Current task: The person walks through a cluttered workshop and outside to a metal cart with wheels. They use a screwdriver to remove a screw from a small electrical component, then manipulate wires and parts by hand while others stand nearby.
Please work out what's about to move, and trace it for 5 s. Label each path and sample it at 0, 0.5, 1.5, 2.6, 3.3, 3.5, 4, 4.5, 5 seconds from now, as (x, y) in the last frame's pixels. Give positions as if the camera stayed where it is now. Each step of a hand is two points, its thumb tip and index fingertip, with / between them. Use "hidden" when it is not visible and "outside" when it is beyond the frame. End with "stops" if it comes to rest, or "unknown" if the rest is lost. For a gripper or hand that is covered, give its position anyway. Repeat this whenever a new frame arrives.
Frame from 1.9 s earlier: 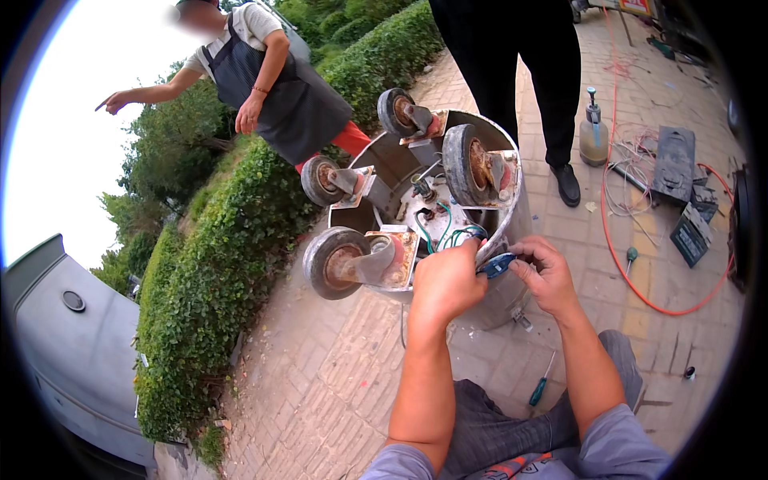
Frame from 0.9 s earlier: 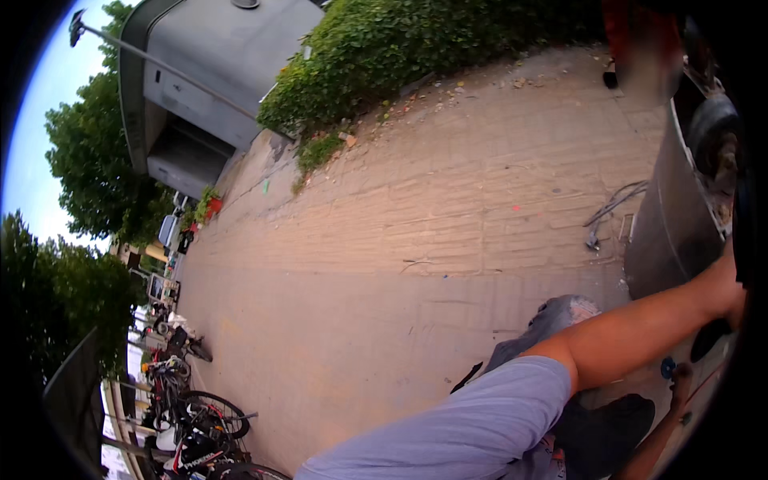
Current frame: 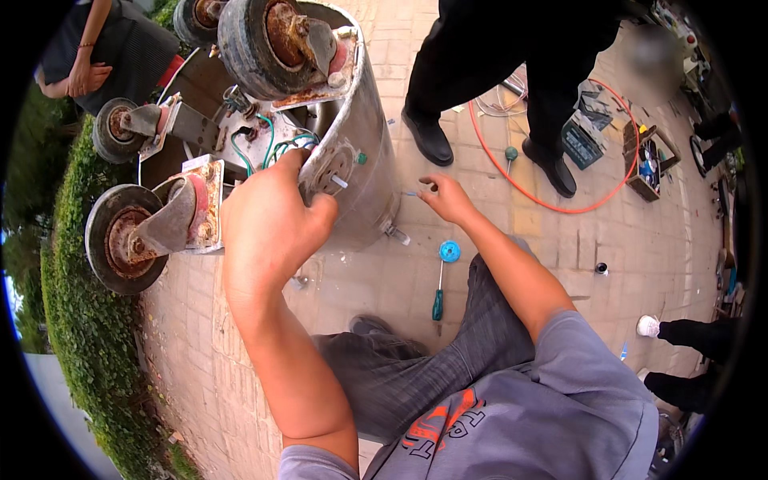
small metal thermostat switch: (335, 180) hidden hidden hidden hidden hidden (288, 131) (259, 132) (233, 134)
left hand: (313, 200)/(295, 170) (301, 158)/(305, 161) (305, 138)/(314, 125) unknown
right hand: (419, 194)/(422, 181) (362, 145)/(340, 127) (307, 153)/(305, 134) (304, 159)/(292, 132) (302, 175)/(308, 152) (369, 159)/(361, 144) (389, 155)/(357, 132) (386, 155)/(351, 128) (371, 152)/(353, 128)

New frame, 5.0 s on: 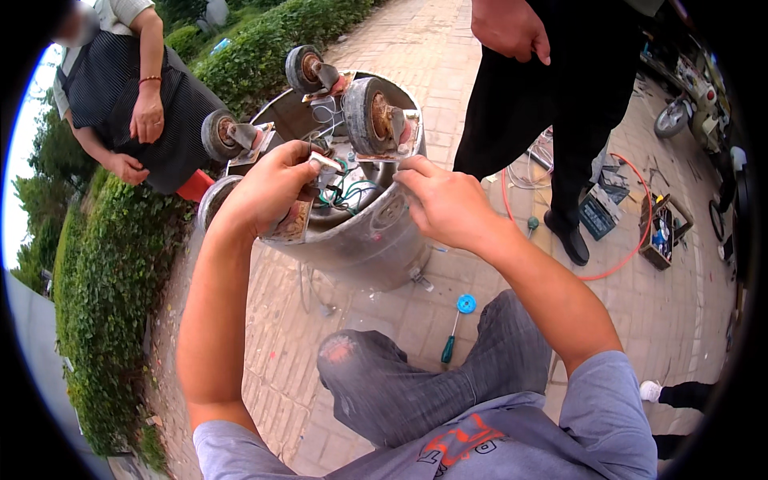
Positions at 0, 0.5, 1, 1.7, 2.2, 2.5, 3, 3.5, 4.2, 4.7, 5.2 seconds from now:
small metal thermostat switch: (324, 169) (319, 163) (318, 165) (319, 160) (320, 155) (308, 143) (303, 138) (305, 142) (312, 151) (309, 152) (307, 144)
left hand: (316, 164)/(324, 156) (312, 161)/(321, 158) (310, 153)/(318, 147) (309, 142)/(328, 139) (321, 131)/(325, 130) (315, 135)/(313, 122) (304, 127)/(306, 116) (304, 129)/(305, 117) (323, 145)/(321, 136) (317, 146)/(315, 138) (317, 138)/(312, 128)
right hand: (417, 201)/(407, 183) (370, 176)/(372, 178) (356, 192)/(368, 189) (358, 183)/(358, 178) (369, 189)/(366, 181) (372, 212)/(381, 211) (357, 211)/(347, 205) (345, 197)/(349, 190) (343, 194)/(342, 186) (337, 192)/(342, 184) (337, 189)/(346, 187)

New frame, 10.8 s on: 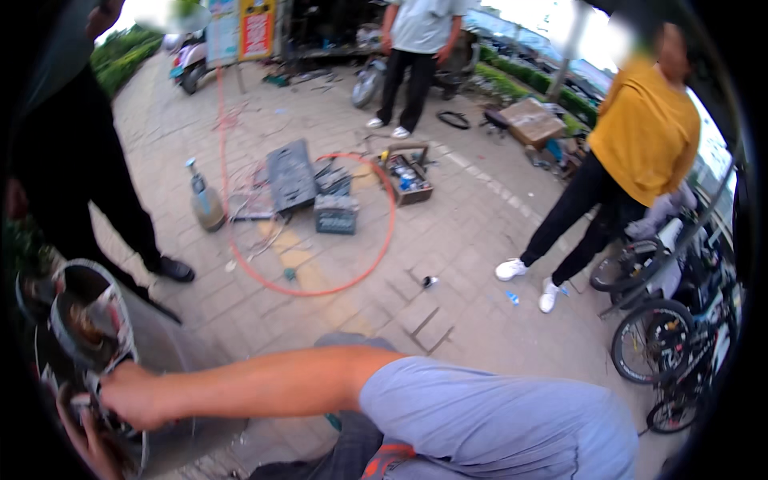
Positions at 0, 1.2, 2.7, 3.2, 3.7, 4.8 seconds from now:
right hand: (130, 416)/(122, 410) (128, 396)/(125, 397) unknown

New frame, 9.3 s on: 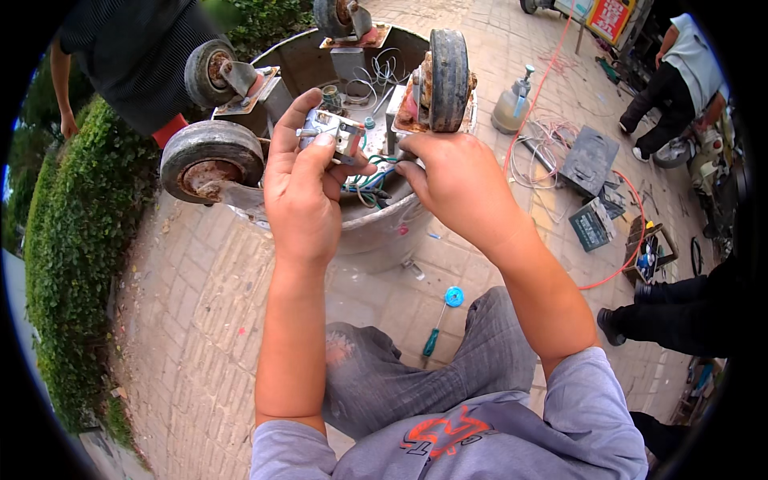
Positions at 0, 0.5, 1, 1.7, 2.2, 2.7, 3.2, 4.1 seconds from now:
small metal thermostat switch: (332, 134) (336, 129) (335, 131) (330, 127) (325, 125) (324, 123) (331, 119) (337, 120)
left hand: (321, 138)/(318, 93) (333, 133)/(323, 93) (333, 135)/(320, 94) (334, 132)/(318, 98) (334, 128)/(316, 103) (331, 130)/(312, 102) (344, 128)/(317, 98) (338, 133)/(319, 91)
right hand: (413, 168)/(418, 159) (400, 171)/(409, 165) (379, 159)/(382, 151) (374, 155)/(373, 143) (372, 163)/(381, 158) (379, 156)/(381, 139) (375, 152)/(388, 133) (372, 155)/(368, 137)

